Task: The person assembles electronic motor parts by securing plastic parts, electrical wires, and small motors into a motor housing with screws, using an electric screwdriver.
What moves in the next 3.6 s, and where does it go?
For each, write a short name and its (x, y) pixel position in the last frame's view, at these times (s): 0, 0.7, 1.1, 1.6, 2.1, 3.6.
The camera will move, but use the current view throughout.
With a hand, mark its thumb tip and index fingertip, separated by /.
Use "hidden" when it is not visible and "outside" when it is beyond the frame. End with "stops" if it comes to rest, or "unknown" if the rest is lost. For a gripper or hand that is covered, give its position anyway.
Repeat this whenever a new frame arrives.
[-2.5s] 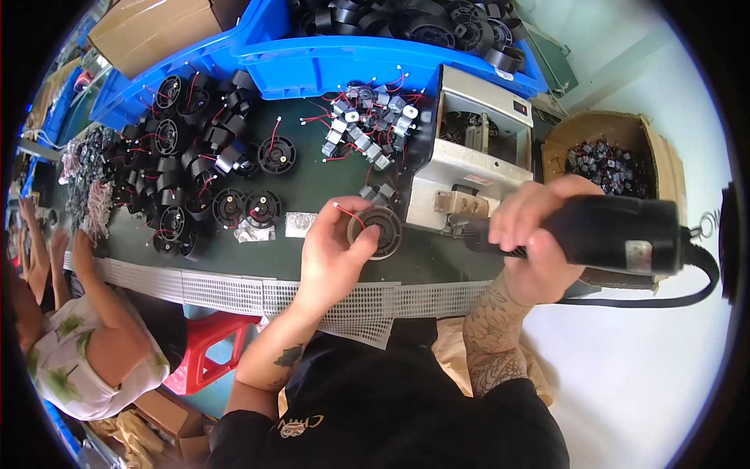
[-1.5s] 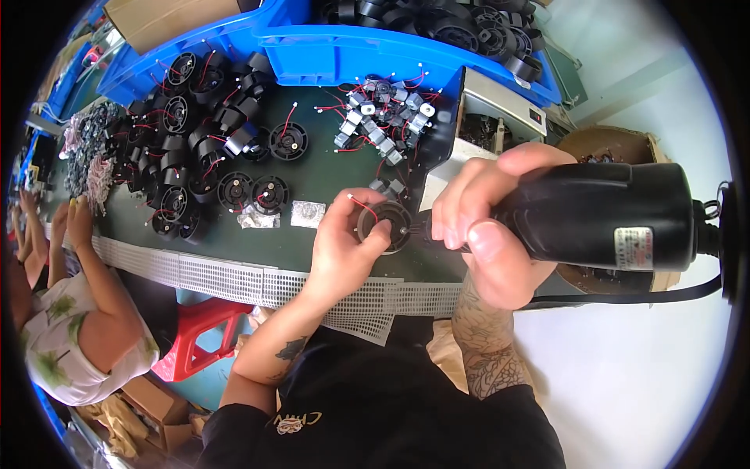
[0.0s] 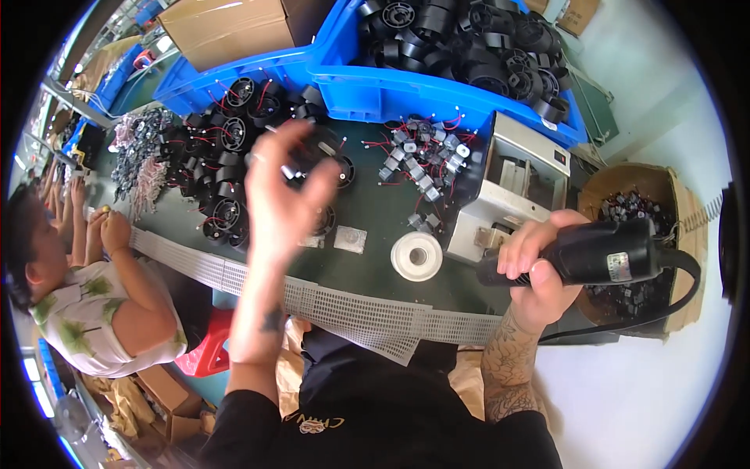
black electric screwdriver: (586, 254) (555, 247) (560, 248) (575, 254) stops
round black motor housing: (312, 155) (259, 96) stops
round black motor housing: hidden hidden (391, 21) (424, 251) stops
left hand: (328, 171)/(306, 131) (387, 48)/(378, 33) (397, 35)/(391, 24) (429, 248)/(422, 225) (422, 295)/(428, 228) (416, 143)/(410, 147)
right hand: (542, 270)/(558, 205) (484, 261)/(513, 214) (491, 259)/(521, 213) (501, 267)/(538, 214) (503, 262)/(534, 211) (500, 260)/(531, 211)

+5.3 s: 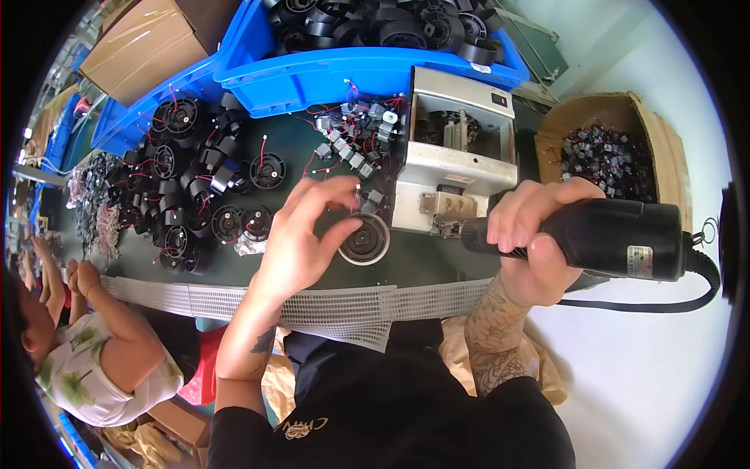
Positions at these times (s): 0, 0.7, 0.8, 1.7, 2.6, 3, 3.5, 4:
black electric screwdriver: (598, 238) (563, 231) (563, 239) (487, 209) (552, 218) (542, 222) (542, 223) (534, 220)
round black motor housing: (364, 238) (365, 239) (365, 239) (362, 241) (297, 202) (244, 184) (187, 166) (187, 166)
round black motor housing: (267, 170) (267, 170) (267, 170) (267, 170) (267, 170) (267, 170) (253, 163) hidden
round black motor housing: (258, 223) (258, 223) (258, 223) (258, 223) (258, 223) (258, 223) (247, 209) (237, 196)
small motor with red wires: (364, 237) (366, 239) (366, 238) (372, 240) (314, 203) hidden hidden hidden
left hand: (356, 223)/(352, 189) (371, 240)/(366, 216) (370, 238)/(368, 214) (375, 241)/(374, 214) (332, 226)/(272, 153) (203, 147)/(175, 110) (268, 172)/(277, 143) (283, 190)/(281, 163)
right hand: (541, 253)/(561, 173) (492, 266)/(508, 176) (480, 291)/(497, 177) (370, 239)/(378, 168) (490, 247)/(510, 162) (464, 256)/(496, 177) (464, 251)/(493, 181) (453, 251)/(483, 182)

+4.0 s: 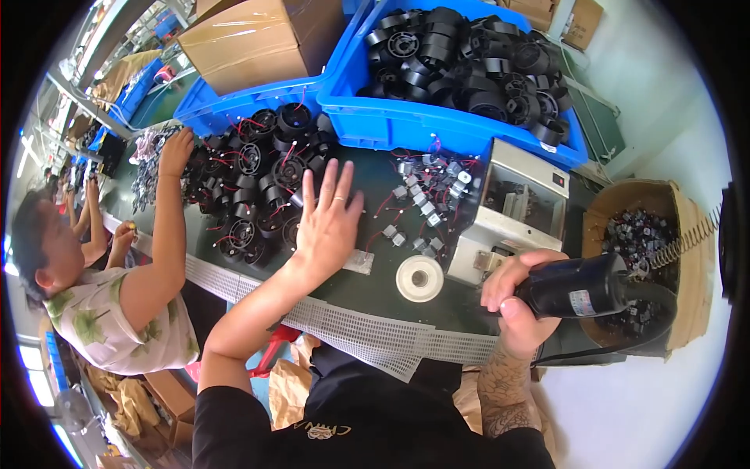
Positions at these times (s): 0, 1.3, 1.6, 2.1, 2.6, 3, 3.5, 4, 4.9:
black electric screwdriver: (565, 288) (565, 291) (567, 293) (568, 291) (562, 289) (565, 286) (569, 282) (574, 287) (589, 297)
round black motor housing: hidden (424, 130) (422, 275) stops
small motor with red wires: hidden hidden (403, 193) (403, 193) (404, 195) (417, 227) (394, 230) (423, 279) (421, 278)
left hand: (353, 217)/(357, 192) (415, 146)/(423, 117) (412, 308)/(433, 284) (417, 301)/(429, 254) (384, 202)/(401, 190) (408, 213)/(402, 206) (401, 189)/(396, 189) (422, 269)/(422, 254) (424, 277)/(435, 259)
right hand: (495, 303)/(531, 250) (493, 301)/(527, 253) (498, 306)/(529, 250) (497, 304)/(526, 248) (489, 301)/(522, 251) (495, 297)/(524, 248) (494, 293)/(527, 244) (504, 296)/(537, 248) (544, 287)/(571, 237)

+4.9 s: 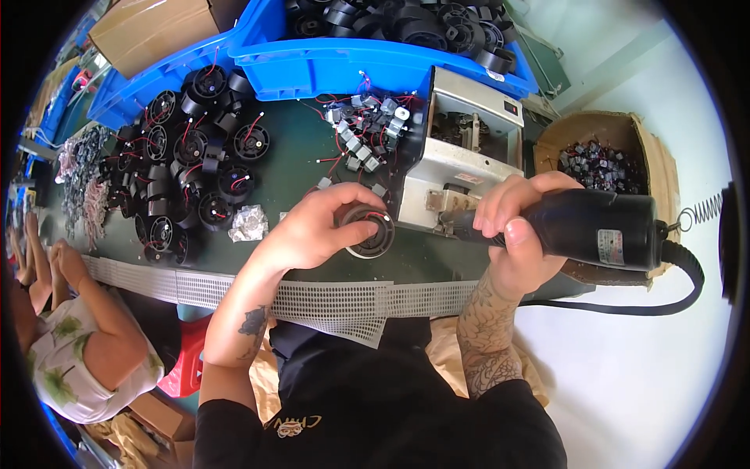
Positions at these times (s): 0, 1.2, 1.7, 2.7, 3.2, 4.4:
black electric screwdriver: (574, 229) (525, 214) (514, 213) (547, 225) (503, 206) (539, 224)
round black motor housing: (367, 230) (364, 230) (364, 232) (133, 109) hidden hidden
round black motor housing: hidden hidden hidden hidden outside (368, 230)
left hand: (371, 230)/(380, 208) (380, 231)/(386, 208) (379, 232)/(385, 212) (146, 90)/(124, 90) (321, 4)/outside (342, 206)/(324, 169)
right hand: (520, 221)/(542, 164) (442, 250)/(455, 144) (399, 240)/(411, 165) (469, 254)/(497, 185) (428, 237)/(451, 183) (463, 257)/(482, 187)

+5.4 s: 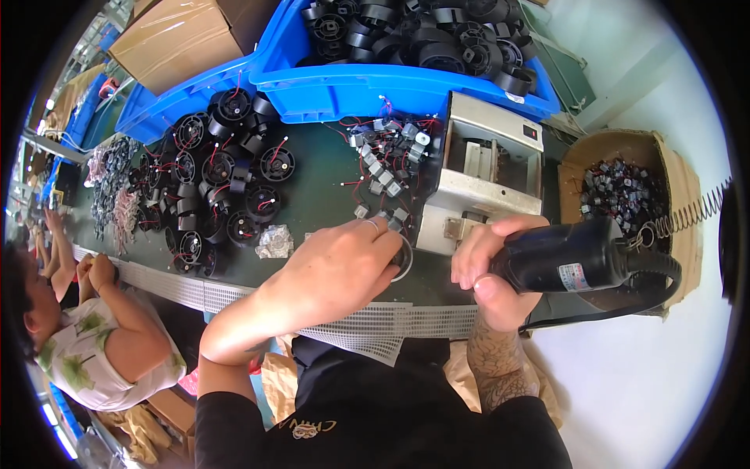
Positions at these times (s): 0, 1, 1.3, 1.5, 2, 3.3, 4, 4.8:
black electric screwdriver: (557, 257) (591, 260) (587, 259) (587, 272) (550, 272) (573, 247) (558, 258) (544, 267)
left hand: (390, 269)/(388, 249) (371, 294)/(395, 234) (391, 262)/(399, 238) (394, 254)/(393, 240) (396, 252)/(392, 227) (393, 256)/(398, 238) (191, 80)/(186, 76) (351, 39)/outside
right hand: (478, 281)/(502, 212) (534, 256)/(560, 202) (510, 277)/(548, 210) (516, 309)/(540, 215) (452, 305)/(486, 187) (524, 281)/(540, 180) (486, 282)/(517, 213) (468, 285)/(495, 225)

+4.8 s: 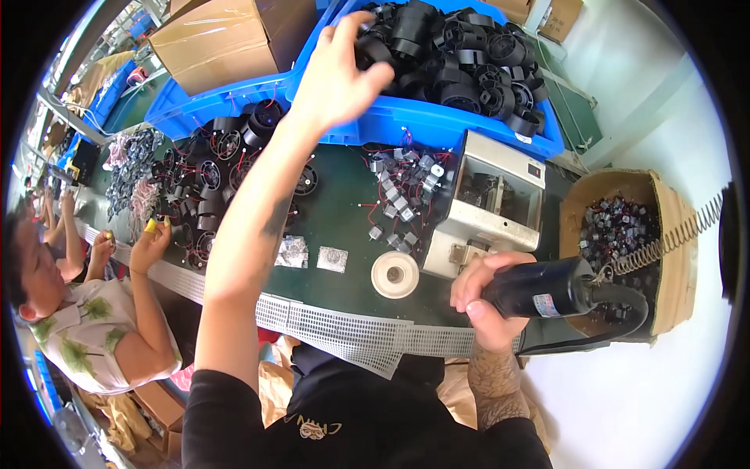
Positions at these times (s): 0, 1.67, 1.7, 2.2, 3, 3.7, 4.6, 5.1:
black electric screwdriver: (536, 290) (536, 287) (536, 286) (553, 288) (569, 286) (511, 276) (557, 279) (549, 271)
round black motor housing: (371, 56) (396, 273) (396, 273) (397, 274) (395, 274) (396, 274) (344, 238) hidden
small motor with red wires: (376, 232) (395, 260) (397, 266) (397, 273) (396, 275) (398, 276) (347, 240) hidden
left hand: (382, 74)/(372, 33) (399, 247)/(398, 234) (401, 253)/(401, 240) (400, 270)/(405, 262) (397, 277)/(407, 257) (402, 277)/(413, 258) (342, 220)/(339, 212) (176, 171)/(190, 109)
right hand: (467, 302)/(494, 251) (460, 302)/(492, 251) (461, 301)/(493, 250) (489, 299)/(517, 247) (516, 293)/(541, 237) (419, 292)/(449, 224) (520, 300)/(539, 224) (487, 288)/(516, 232)

